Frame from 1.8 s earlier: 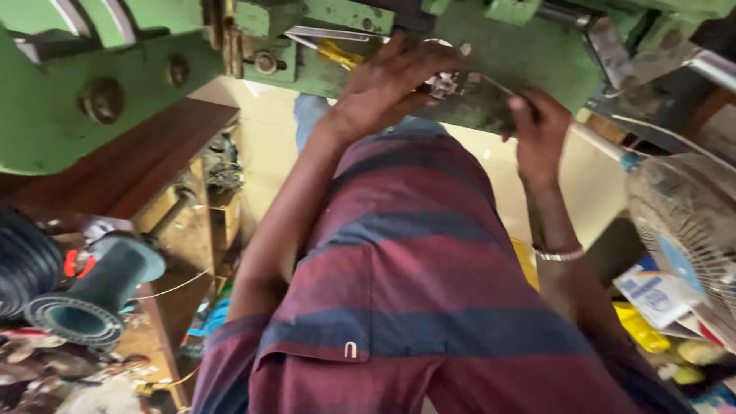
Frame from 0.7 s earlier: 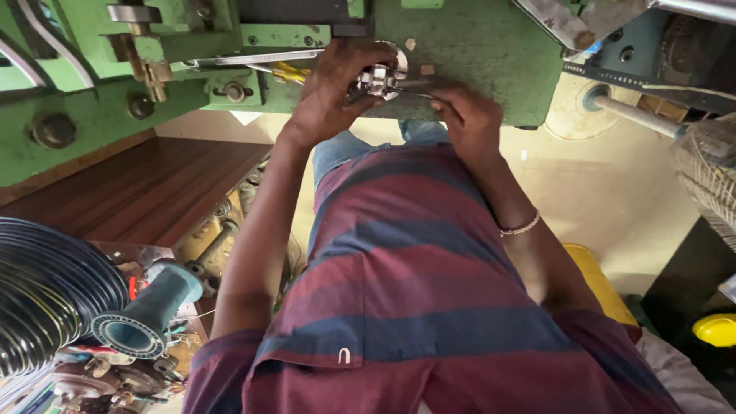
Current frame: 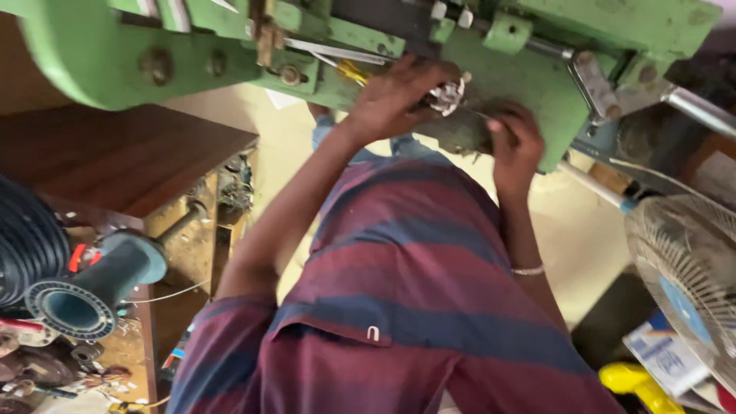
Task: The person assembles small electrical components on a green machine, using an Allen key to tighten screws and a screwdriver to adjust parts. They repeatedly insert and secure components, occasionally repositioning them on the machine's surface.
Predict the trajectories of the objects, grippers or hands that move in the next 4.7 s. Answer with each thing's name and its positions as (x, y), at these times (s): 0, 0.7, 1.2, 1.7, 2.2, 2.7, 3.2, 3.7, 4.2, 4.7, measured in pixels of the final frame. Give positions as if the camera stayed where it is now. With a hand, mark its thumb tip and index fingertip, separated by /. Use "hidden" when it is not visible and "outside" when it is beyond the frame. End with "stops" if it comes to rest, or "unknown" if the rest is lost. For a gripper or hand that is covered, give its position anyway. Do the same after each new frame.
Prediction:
round steel winding head with guide plates: (449, 92) (438, 109) outside outside outside outside outside outside outside outside
steel Allen key: (477, 113) (459, 126) (439, 140) (439, 140) (439, 140) (439, 140) (439, 140) (439, 140) hidden hidden
left hand: (438, 112)/(455, 73) (414, 162)/(443, 154) (169, 147)/(180, 102) (179, 70)/(217, 69) outside outside outside outside outside outside
right hand: (494, 124)/(498, 119) (481, 112)/(458, 89) outside unknown

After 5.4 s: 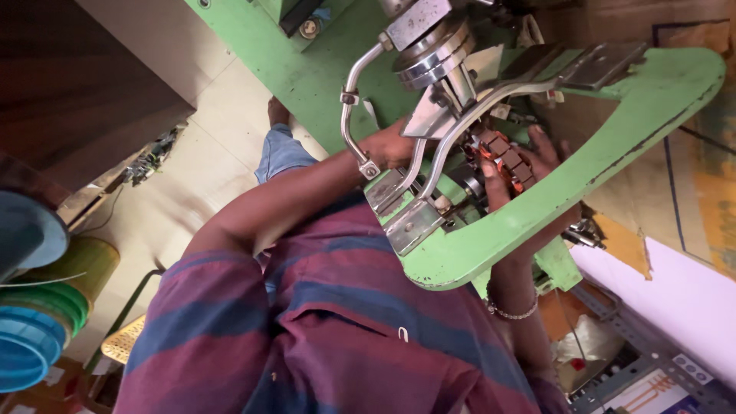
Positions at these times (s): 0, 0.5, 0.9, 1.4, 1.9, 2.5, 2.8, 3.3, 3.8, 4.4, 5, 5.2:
round steel winding head with guide plates: (451, 83) (458, 85) (463, 84) (474, 88) (467, 85) (473, 73) (474, 74) (469, 76) (474, 72) (473, 74) (462, 83) (463, 90)
left hand: (443, 141)/(454, 123) (449, 127)/(462, 120) (450, 118)/(465, 100) (458, 127)/(468, 106) (449, 121)/(461, 100) (457, 114)/(460, 93) (462, 125)/(462, 94) (453, 123)/(452, 96) (463, 128)/(462, 85) (461, 123)/(470, 103) (450, 136)/(446, 103) (444, 133)/(445, 110)
right hand: (490, 160)/(506, 146) (481, 165)/(506, 151) (475, 172)/(500, 156) (475, 178)/(491, 168) (474, 169)/(498, 161) (470, 166)/(500, 144) (483, 164)/(508, 151) (486, 173)/(500, 163) (499, 183)/(525, 169) (481, 175)/(505, 153) (487, 215)/(494, 203) (472, 235)/(474, 226)

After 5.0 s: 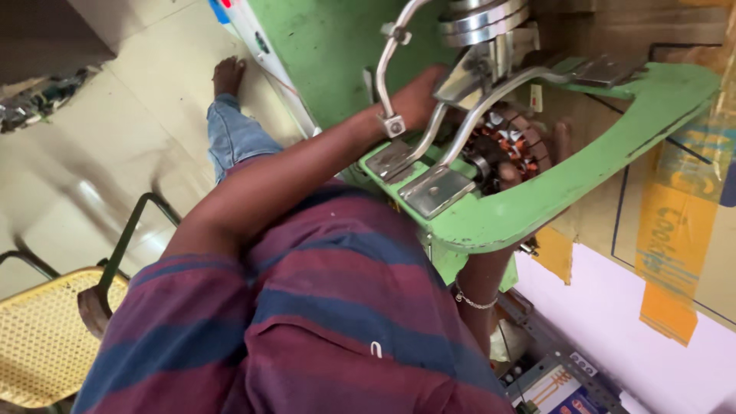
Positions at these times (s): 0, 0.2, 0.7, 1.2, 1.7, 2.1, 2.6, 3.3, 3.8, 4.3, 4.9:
round steel winding head with guide plates: (485, 60) (486, 68) (478, 68) (439, 42) outside stops
copper-wound fan stator: (511, 144) (506, 154) (519, 159) (499, 143) (512, 104) (489, 92) (487, 109) (504, 96) (481, 79) (483, 63) (479, 60)
left hand: (458, 117)/(455, 80) (452, 113)/(452, 87) (455, 121)/(468, 91) (432, 107)/(442, 82) (279, 98)/(291, 106) (498, 222)/(514, 206) (497, 141)/(494, 122) (560, 186)/(571, 172) (272, 221)/(275, 188) (450, 60)/(512, 4) (480, 59)/(531, 18)
right hand: (499, 204)/(504, 192) (474, 222)/(475, 212) (521, 170)/(544, 155) (509, 165)/(547, 141) (538, 146)/(558, 111) (500, 147)/(527, 120) (553, 122)/(548, 92) (525, 127)/(545, 87) (480, 116)/(543, 62) (466, 85)/(543, 35) (467, 64)/(504, 49)

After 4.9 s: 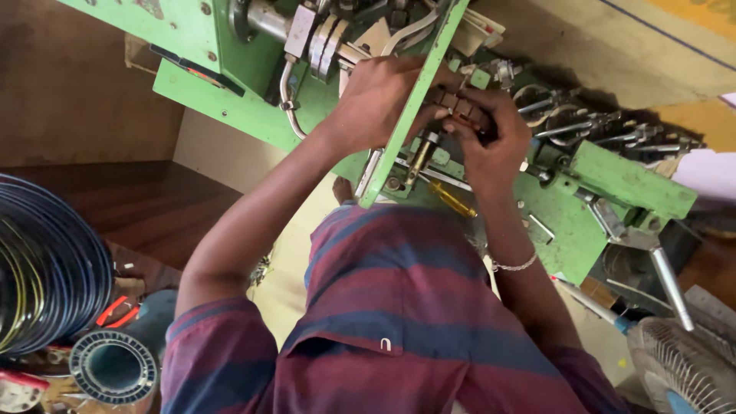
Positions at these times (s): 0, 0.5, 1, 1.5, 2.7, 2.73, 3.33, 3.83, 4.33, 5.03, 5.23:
round steel winding head with guide plates: (352, 52) (352, 52) (352, 52) (352, 52) (352, 52) (352, 52) (388, 61) (350, 54) (371, 126) (410, 255) (485, 234)
copper-wound fan stator: (460, 110) (459, 116) (447, 117) (441, 111) (443, 100) stops
left hand: (441, 116)/(454, 81) (436, 116)/(452, 88) (422, 127)/(440, 85) (436, 125)/(449, 82) (407, 97)/(410, 44) (399, 94)/(401, 42) (347, 98)/(335, 65) (346, 50)/(336, 38) (311, 47)/(312, 43) (400, 237)/(416, 230) (447, 231)/(465, 226)
right hand: (454, 116)/(470, 96) (441, 118)/(464, 97) (433, 128)/(456, 97) (469, 120)/(463, 97) (507, 105)/(490, 89) (510, 104)/(493, 92) (506, 181)/(494, 187) (503, 227)/(490, 228) (521, 237)/(513, 235) (441, 291)/(440, 261) (473, 268)/(495, 235)

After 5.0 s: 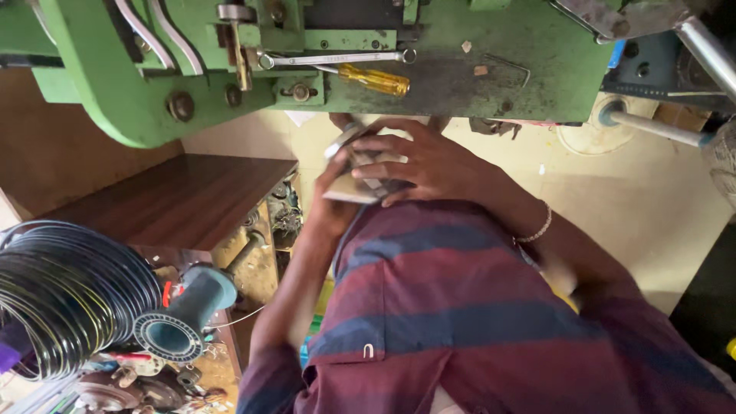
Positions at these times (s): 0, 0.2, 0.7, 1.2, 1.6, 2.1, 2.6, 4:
round steel winding head with guide plates: (359, 167) (425, 109) (440, 78) (434, 78) (441, 77) (441, 79) (438, 81) (448, 72)
steel Allen key: (509, 66) (509, 66) (498, 67) (487, 68) (478, 68) (481, 65) (479, 69) (487, 92)
left hand: (335, 153)/(359, 137) (368, 125)/(405, 108) (411, 127)/(405, 91) (430, 101)/(440, 64) (446, 105)/(458, 45) (451, 104)/(473, 52) (451, 99)/(471, 56) (445, 95)/(461, 52)
right hand: (391, 193)/(370, 162) (417, 155)/(422, 106) (485, 71)/(491, 43) (515, 57)/(522, 50) (499, 70)/(494, 55) (499, 68)/(497, 46) (493, 82)/(500, 106) (510, 89)/(503, 93)

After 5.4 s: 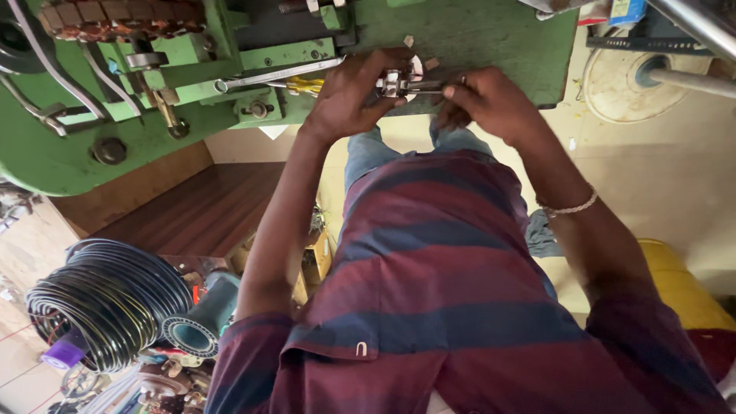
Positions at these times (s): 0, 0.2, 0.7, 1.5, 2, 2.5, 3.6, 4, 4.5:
round steel winding head with guide plates: (398, 83) (396, 80) (401, 72) (424, 51) (413, 38) (405, 49) (383, 58) stops
steel Allen key: (430, 91) (431, 88) (434, 73) (434, 55) (434, 43) (475, 48) stops
small shiny metal piece: hidden hidden hidden hidden hidden hidden (408, 103) (417, 99) (425, 87)
left hand: (401, 101)/(401, 58) (402, 99)/(398, 55) (405, 93)/(402, 52) (408, 61)/(411, 37) (406, 34)/(398, 23) (406, 47)/(387, 29) (401, 109)/(400, 96) (407, 111)/(402, 97) (421, 107)/(417, 82)
right hand: (449, 88)/(444, 101) (452, 91)/(443, 84) (469, 90)/(446, 75) (443, 52)/(448, 48) (460, 50)/(465, 43) (419, 83)/(427, 62) (421, 99)/(411, 111) (417, 107)/(421, 95) (436, 85)/(430, 98)

